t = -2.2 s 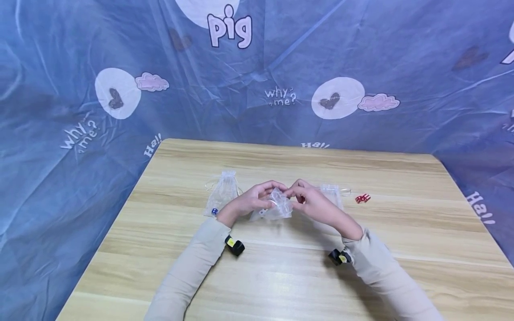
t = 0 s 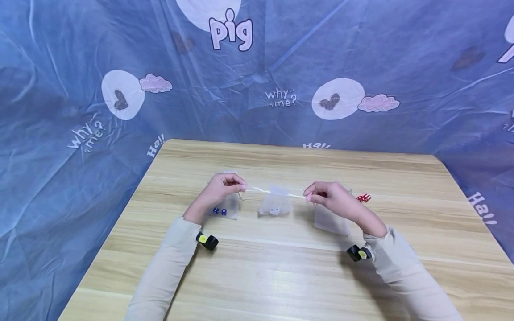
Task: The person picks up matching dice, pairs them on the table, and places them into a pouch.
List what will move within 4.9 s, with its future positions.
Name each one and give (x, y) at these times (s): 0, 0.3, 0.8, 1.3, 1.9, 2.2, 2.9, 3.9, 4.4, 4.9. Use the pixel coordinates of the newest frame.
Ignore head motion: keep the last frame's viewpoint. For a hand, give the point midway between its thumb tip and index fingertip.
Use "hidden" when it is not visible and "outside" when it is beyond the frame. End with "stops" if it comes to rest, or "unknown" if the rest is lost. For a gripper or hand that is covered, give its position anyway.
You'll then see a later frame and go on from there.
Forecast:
left hand: (250, 188) (251, 186) (258, 193) (273, 198) (272, 196) (271, 199) (268, 190) (324, 194) (341, 212) (340, 219)
right hand: (311, 199) (299, 202) (292, 207) (292, 203) (294, 197) (294, 200) (307, 189) (363, 189) (377, 193) (376, 196)

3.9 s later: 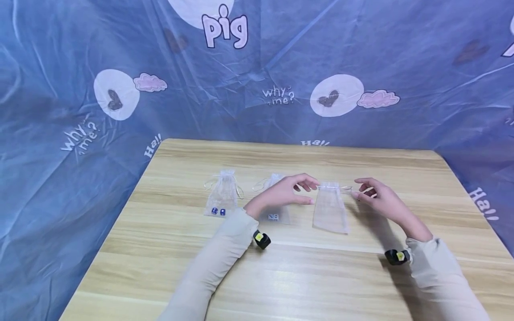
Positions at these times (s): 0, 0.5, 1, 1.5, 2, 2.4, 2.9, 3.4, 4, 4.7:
red die: (367, 196) (367, 196) (368, 194) (367, 195) (376, 202) (366, 230) (356, 252) stops
left hand: (323, 194) (340, 212) (340, 219) (338, 222) stops
right hand: (363, 188) (377, 193) (376, 195) (371, 196) (381, 205) (369, 233) (361, 257) (368, 238) (367, 201) (366, 205)

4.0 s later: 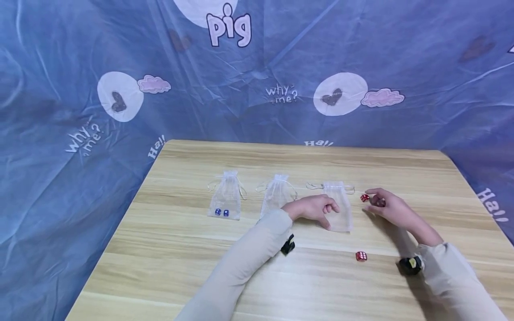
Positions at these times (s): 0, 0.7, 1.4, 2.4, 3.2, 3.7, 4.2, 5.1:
sheer white drawstring pouch: (337, 207) (337, 207) (337, 207) (337, 207) (337, 207) (337, 207) (339, 206) (344, 198)
red die: (365, 198) (366, 202) (374, 235) (373, 255) stops
left hand: (341, 223) (341, 223) (341, 224) (341, 223) (341, 197) (334, 183) (332, 192) (337, 186)
right hand: (373, 201) (372, 205) (381, 240) (380, 259) (383, 206) (357, 185) (349, 192) (357, 183)

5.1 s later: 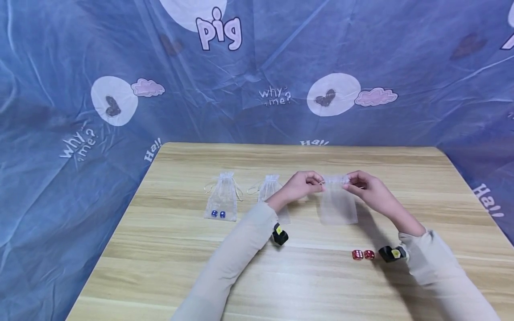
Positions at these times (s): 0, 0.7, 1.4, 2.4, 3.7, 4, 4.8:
sheer white drawstring pouch: (337, 200) (335, 201) (337, 205) (331, 217) stops
left hand: (331, 187) (338, 197) (344, 202) (351, 207) (353, 215) stops
right hand: (352, 184) (359, 193) (357, 199) (354, 203) (366, 212) (371, 237) (374, 258)

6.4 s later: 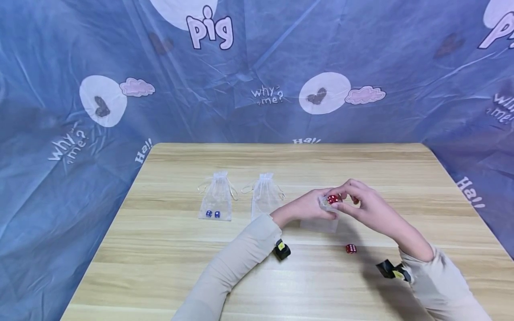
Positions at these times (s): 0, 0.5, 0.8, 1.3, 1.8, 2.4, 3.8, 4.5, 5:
red die: (351, 248) (351, 248) (351, 248) (351, 249) (351, 248) (352, 208) (321, 229) stops
red die: (333, 199) (315, 226) stops
left hand: (349, 209) (344, 215) (345, 215) (347, 216) (346, 216) (345, 215) (345, 216) (342, 210) (335, 206)
right hand: (339, 203) (358, 213) (366, 236) (359, 254) (358, 252) (359, 213) (348, 209) stops

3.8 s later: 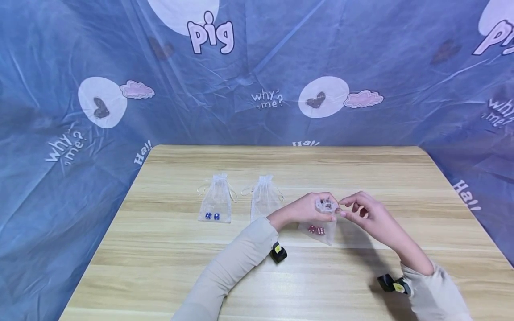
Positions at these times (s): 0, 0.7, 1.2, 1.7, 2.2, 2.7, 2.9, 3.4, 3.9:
sheer white drawstring pouch: (320, 222) (318, 221) (318, 221) (319, 222) (318, 224) (318, 221) (317, 220) (322, 205) (319, 202)
red die: (320, 231) (319, 230) (320, 230) (318, 236) (318, 236) (318, 235) (318, 235) (323, 220) (323, 217)
red die: (312, 229) (311, 229) (312, 230) (311, 232) (310, 233) (310, 232) (309, 233) (316, 219) (315, 217)
left hand: (344, 218) (341, 212) (334, 208) (326, 210) (318, 204) (319, 209) (317, 211) (320, 200) (314, 200)
right hand: (347, 212) (348, 213) (346, 212) (345, 214) (351, 217) (339, 222) (337, 229) (342, 209) (339, 206)

